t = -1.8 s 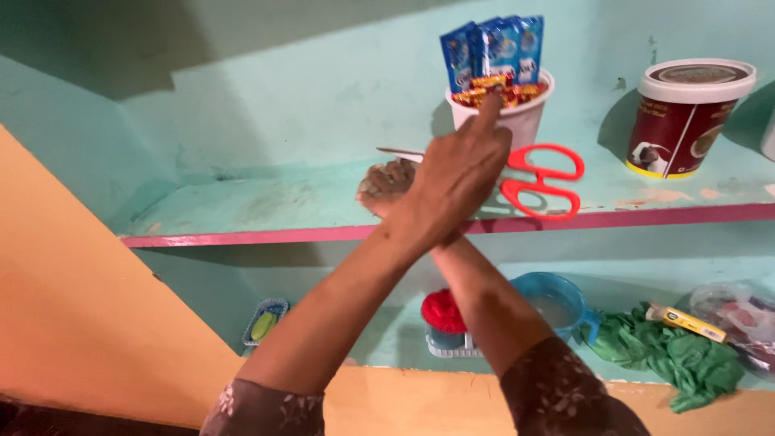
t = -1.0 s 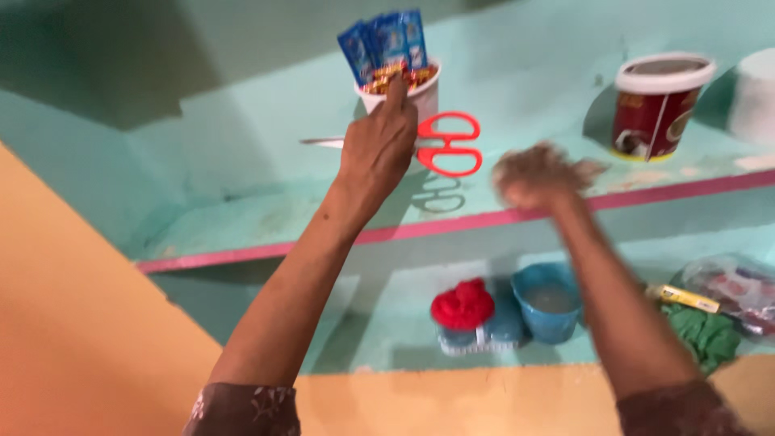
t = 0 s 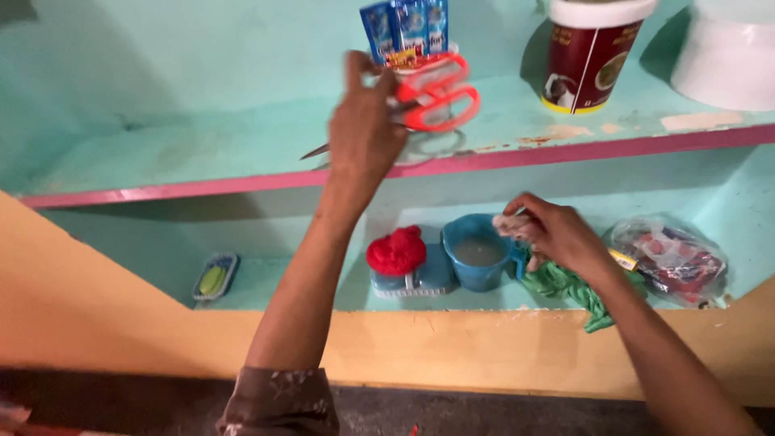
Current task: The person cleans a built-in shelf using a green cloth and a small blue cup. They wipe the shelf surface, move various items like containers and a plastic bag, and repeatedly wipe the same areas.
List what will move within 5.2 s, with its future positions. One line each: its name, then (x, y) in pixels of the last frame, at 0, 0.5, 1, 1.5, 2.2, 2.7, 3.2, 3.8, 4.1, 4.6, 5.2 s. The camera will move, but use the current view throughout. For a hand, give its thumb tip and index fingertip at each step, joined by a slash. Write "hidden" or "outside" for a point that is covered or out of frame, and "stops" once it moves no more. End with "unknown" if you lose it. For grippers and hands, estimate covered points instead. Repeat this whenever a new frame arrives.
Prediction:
orange-handled scissors: (406, 109) (376, 144) (362, 262) (333, 313) (291, 334) (269, 354) (256, 365) (163, 377) (140, 389) (164, 383) (156, 362)
white tub of sachets: (414, 63) (387, 98) stops
small beige rag: (513, 226) (464, 263) (467, 263) (484, 257) (479, 243) (481, 232) (465, 228) (104, 210) (11, 127) (91, 167) (121, 144)
left hand: (386, 120)/(387, 97) (372, 145)/(375, 124) (361, 266)/(361, 260) (342, 314)/(348, 313) (300, 334)/(309, 336) (279, 357)/(288, 358) (264, 363)/(274, 362) (170, 378)/(180, 377) (150, 390)/(161, 389) (172, 385)/(179, 383) (161, 362)/(168, 355)
right hand: (525, 231)/(514, 213) (477, 266)/(455, 265) (464, 269)/(461, 270) (473, 264)/(467, 260) (469, 229)/(470, 239) (477, 211)/(479, 227) (470, 216)/(466, 217) (96, 151)/(100, 159) (2, 92)/(15, 101) (67, 187)/(87, 179) (103, 155)/(126, 149)

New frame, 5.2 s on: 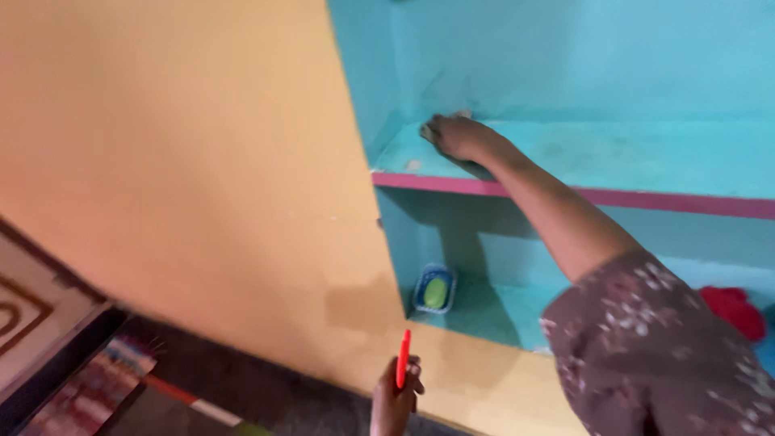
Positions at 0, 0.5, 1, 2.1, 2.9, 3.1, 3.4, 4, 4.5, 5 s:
orange-handled scissors: (403, 363) (404, 297) (438, 304) outside outside outside outside outside hidden hidden
small beige rag: (438, 126) (741, 128) (473, 139) outside outside outside outside outside hidden hidden
green cloth: outside outside outside outside outside outside outside outside outside (624, 165)
left hand: (412, 365)/(413, 359) (418, 303)/(407, 287) (439, 325)/(428, 294) outside outside outside outside outside outside (556, 274)/(552, 238)
right hand: (428, 133)/(432, 132) (732, 136)/(738, 123) (426, 180)/(422, 142) outside outside outside outside outside outside (583, 172)/(568, 124)

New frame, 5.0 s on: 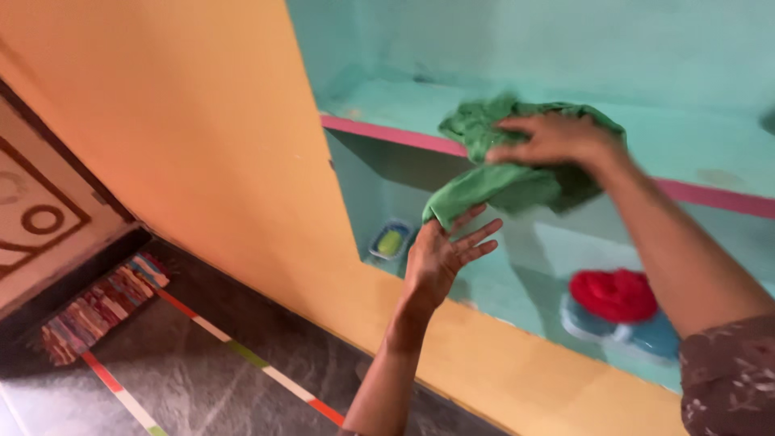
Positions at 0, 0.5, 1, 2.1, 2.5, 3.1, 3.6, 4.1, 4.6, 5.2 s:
green cloth: (527, 151) (400, 137) (412, 128) (686, 130) (460, 81) (658, 11) (403, 80) (408, 99) (654, 114) (448, 128)
left hand: (446, 232)/(463, 207) (368, 205)/(386, 191) (363, 186)/(376, 180) (581, 192)/(584, 175) (395, 135)/(392, 125) (357, 103)/(324, 50) (349, 95)/(330, 58) (342, 104)/(332, 59) (342, 110)/(328, 64) (347, 106)/(331, 68)
right hand: (498, 155)/(503, 113) (356, 149)/(350, 139) (373, 109)/(374, 92) (694, 111)/(769, 84) (427, 104)/(427, 75) outside (356, 107)/(375, 82) (387, 130)/(406, 124) (598, 145)/(617, 136) (368, 145)/(374, 118)

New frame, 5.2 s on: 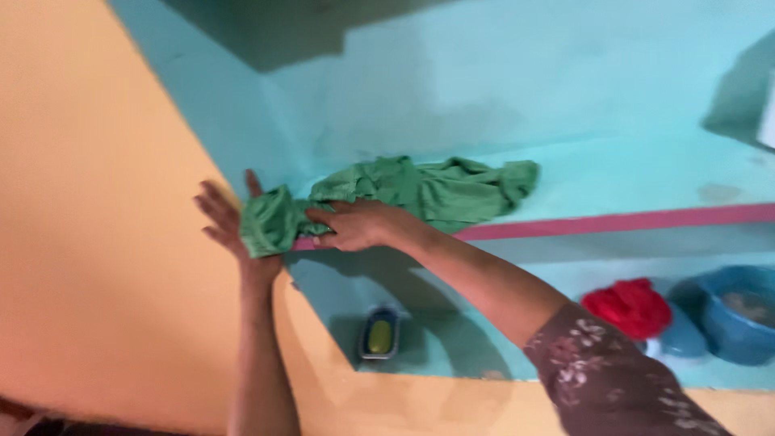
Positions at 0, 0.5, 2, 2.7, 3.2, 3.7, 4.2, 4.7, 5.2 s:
green cloth: (394, 194) (569, 177) (668, 139) stops
red mesh loofah: (627, 308) (627, 308) (624, 313) (681, 266) (644, 292) (650, 321) stops
blue double soap case with handle: (666, 339) (666, 339) (666, 339) (617, 334) (510, 329) (470, 330) (356, 189) (354, 177) (362, 172)
left hand: (277, 205)/(247, 174) (501, 228)/(475, 196) (608, 319)/(599, 304) (626, 339)/(607, 337) (517, 332)/(503, 333) (469, 330)/(452, 337) (346, 181)/(325, 187) (346, 163)/(335, 166) (345, 161)/(332, 167)
right hand: (316, 240)/(312, 207) (526, 210)/(529, 173) (634, 341)/(608, 301) (675, 272)/(680, 257) (644, 299)/(640, 284) (536, 336)/(528, 301) (410, 216)/(403, 170) (399, 186)/(399, 154) (479, 333)/(475, 325)

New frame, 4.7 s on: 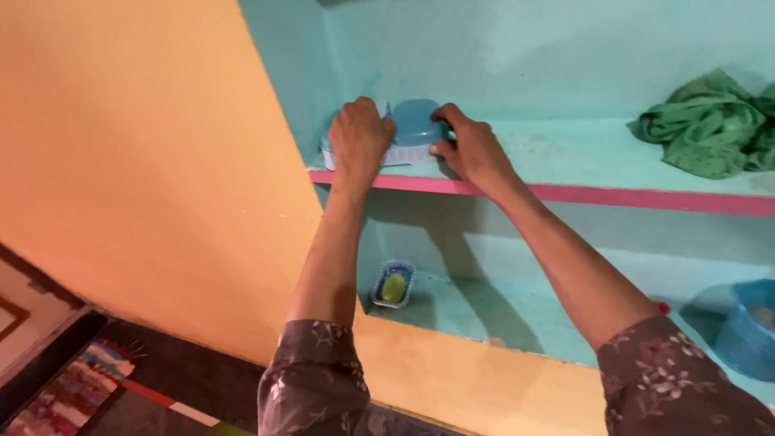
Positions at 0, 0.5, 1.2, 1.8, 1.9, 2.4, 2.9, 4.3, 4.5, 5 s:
red mesh loofah: (662, 308) (662, 308) (588, 309) (356, 94) (319, 60) (337, 94) (343, 100) stops
left hand: (381, 120)/(370, 122) (381, 119)/(367, 124) (411, 183)/(392, 165) (407, 196)/(390, 167) (407, 196)/(389, 167) (403, 196)/(390, 166) (383, 210)/(384, 166) (373, 218)/(385, 171) (371, 220)/(382, 172) (383, 220)/(394, 172)
right hand: (430, 148)/(435, 115) (486, 305)/(484, 297) (607, 321)/(602, 304) unknown

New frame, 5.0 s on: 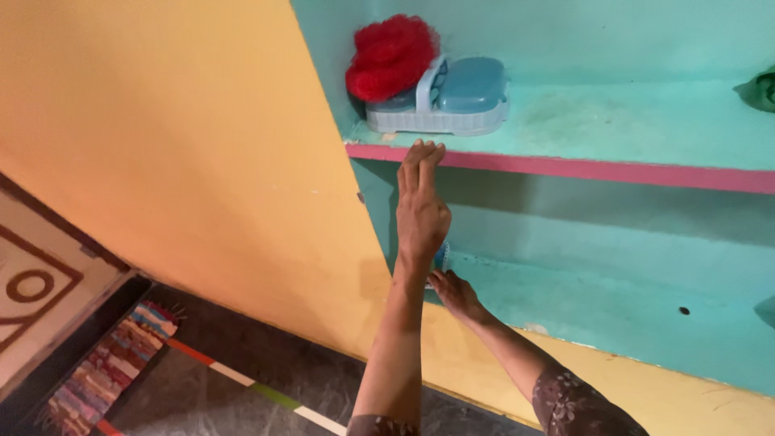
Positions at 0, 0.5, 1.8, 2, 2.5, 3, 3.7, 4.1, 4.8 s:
white tub of sachets: hidden hidden outside outside outside (626, 52) (631, 72) (634, 91) (604, 98)
green cloth: (760, 90) (760, 90) outside outside outside outside outside outside outside
left hand: (423, 203)/(440, 149) (419, 196)/(439, 146) outside outside outside (600, 67)/(585, 28) (605, 87)/(591, 48) (616, 105)/(591, 77) (618, 119)/(569, 72)
right hand: (440, 287)/(429, 276) (448, 294)/(450, 289) (685, 135)/(699, 89) (707, 264)/(716, 221) outside (726, 125)/(729, 81) (674, 124)/(663, 106) outside outside

